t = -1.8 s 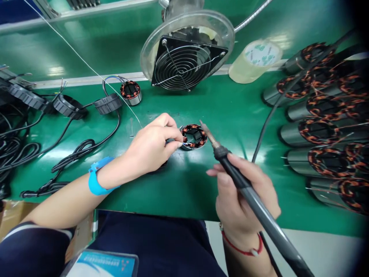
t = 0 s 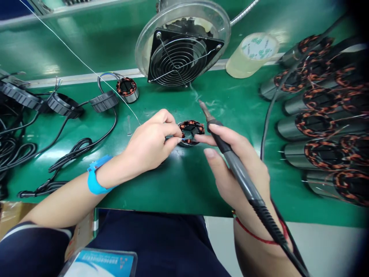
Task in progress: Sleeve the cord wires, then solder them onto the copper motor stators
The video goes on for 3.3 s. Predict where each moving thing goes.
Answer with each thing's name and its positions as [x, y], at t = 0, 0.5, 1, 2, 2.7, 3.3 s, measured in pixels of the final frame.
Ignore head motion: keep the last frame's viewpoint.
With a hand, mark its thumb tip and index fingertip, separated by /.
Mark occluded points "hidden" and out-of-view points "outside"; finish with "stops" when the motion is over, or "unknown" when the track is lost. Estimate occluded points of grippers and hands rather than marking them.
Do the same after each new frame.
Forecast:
soldering iron: [235, 165] [227, 152] [203, 136] [193, 147] [190, 151] [193, 145]
copper-wound motor stator: [190, 133] [188, 134] [183, 147] [178, 148] [177, 144] [180, 142]
black cord with round cap: hidden [155, 162] [144, 153] [151, 158] [144, 151] [146, 156]
left hand: [176, 136]/[179, 142] [169, 140]/[171, 133] [168, 130]/[161, 139] [178, 140]/[168, 143] [169, 142]/[160, 143] [163, 141]/[163, 148]
right hand: [205, 151]/[210, 125] [199, 138]/[195, 118] [184, 131]/[179, 116] [181, 144]/[177, 124] [178, 153]/[179, 133] [173, 139]/[182, 121]

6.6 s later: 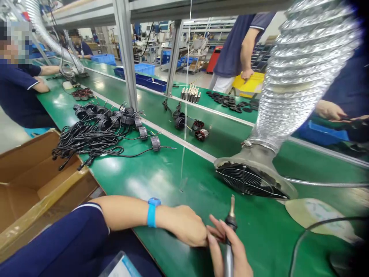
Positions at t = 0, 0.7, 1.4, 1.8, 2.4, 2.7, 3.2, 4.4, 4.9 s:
soldering iron: [230, 239] hidden hidden [258, 250] hidden outside [268, 263] [260, 245] [248, 239]
black cord with round cap: [156, 143] [156, 143] [161, 165] [160, 233] stops
black cord with round cap: [143, 133] [143, 134] [154, 143] [157, 142] [192, 195] [211, 215] [214, 217] stops
copper-wound motor stator: hidden hidden hidden hidden outside outside [245, 236] [242, 230] [233, 228]
left hand: [205, 245]/[192, 241] [144, 138]/[142, 134] [152, 170]/[149, 174] [154, 142]/[153, 144] [184, 193]/[179, 180] [186, 194]/[186, 189] [212, 195]/[206, 198] [226, 223]/[218, 226] [220, 214]/[216, 213]

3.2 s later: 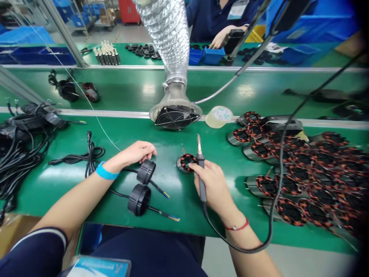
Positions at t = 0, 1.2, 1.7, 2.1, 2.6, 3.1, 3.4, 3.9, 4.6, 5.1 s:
soldering iron: [201, 169] [195, 162] [188, 164] [186, 164] [197, 167] [194, 178] [186, 180] [186, 180] [184, 177] [186, 176]
black cord with round cap: [146, 172] [146, 172] [146, 172] [146, 172] [144, 169] [142, 167] [140, 169] [138, 175] [136, 179] [139, 180]
copper-wound motor stator: [186, 163] [182, 162] [176, 165] [176, 165] [184, 165] stops
left hand: [157, 150]/[155, 156] [172, 164]/[170, 169] [167, 161]/[166, 162] [165, 177]/[164, 178] [162, 184]/[161, 182] [149, 156]/[149, 160] [146, 159]/[146, 164] [143, 166]/[143, 169] [160, 158]/[153, 162] [163, 164]/[159, 170]
right hand: [200, 173]/[191, 166] [175, 168]/[187, 151] [173, 172]/[179, 154] [172, 171]/[178, 153] [188, 176]/[188, 153] [182, 179]/[182, 162] [174, 179]/[178, 161] [169, 174]/[181, 158] [163, 173]/[177, 156] [166, 171]/[180, 155]

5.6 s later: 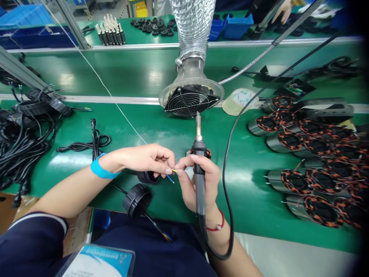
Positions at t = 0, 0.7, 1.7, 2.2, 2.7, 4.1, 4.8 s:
soldering iron: [199, 173] [213, 171] [247, 196] [244, 195] hidden [217, 162] [215, 158]
black cord with round cap: [149, 175] [157, 173] hidden hidden hidden [160, 167] hidden
left hand: [178, 174]/[170, 174] [179, 161]/[176, 165] [180, 155]/[181, 161] [181, 153]/[182, 159] [181, 152]/[182, 159] [179, 145]/[181, 152] [185, 150]/[185, 155]
right hand: [180, 170]/[193, 157] [195, 165]/[207, 147] [224, 183]/[225, 175] [221, 183]/[222, 175] unknown

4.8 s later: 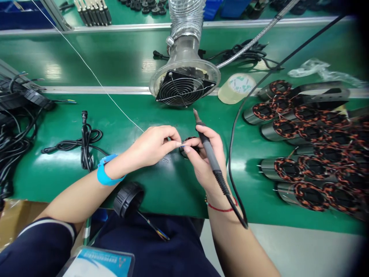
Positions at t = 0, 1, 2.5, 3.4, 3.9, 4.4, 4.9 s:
soldering iron: [209, 150] [206, 154] [225, 192] [223, 193] [222, 193] [225, 192] [220, 160]
left hand: [177, 142]/[178, 148] [173, 143]/[172, 148] [167, 145]/[165, 150] stops
right hand: [185, 148]/[196, 129] [189, 155]/[192, 134] [199, 177]/[206, 171] [196, 178]/[206, 172] [198, 177]/[206, 171] [199, 177]/[209, 169] [199, 145]/[200, 131]

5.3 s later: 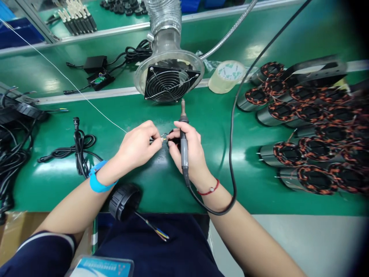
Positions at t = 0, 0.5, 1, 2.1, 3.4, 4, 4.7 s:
soldering iron: [184, 142] [185, 141] [191, 145] [191, 149] [208, 191] [207, 190] [211, 183]
left hand: [159, 139]/[156, 146] [154, 134]/[156, 137] [159, 138]/[160, 141] [159, 142]/[160, 146] [161, 143]/[163, 146] stops
right hand: [171, 143]/[173, 126] [171, 142]/[175, 125] [170, 142]/[181, 123] [173, 148]/[173, 129] [188, 176]/[197, 173] [186, 176]/[195, 173] [190, 171]/[198, 159]

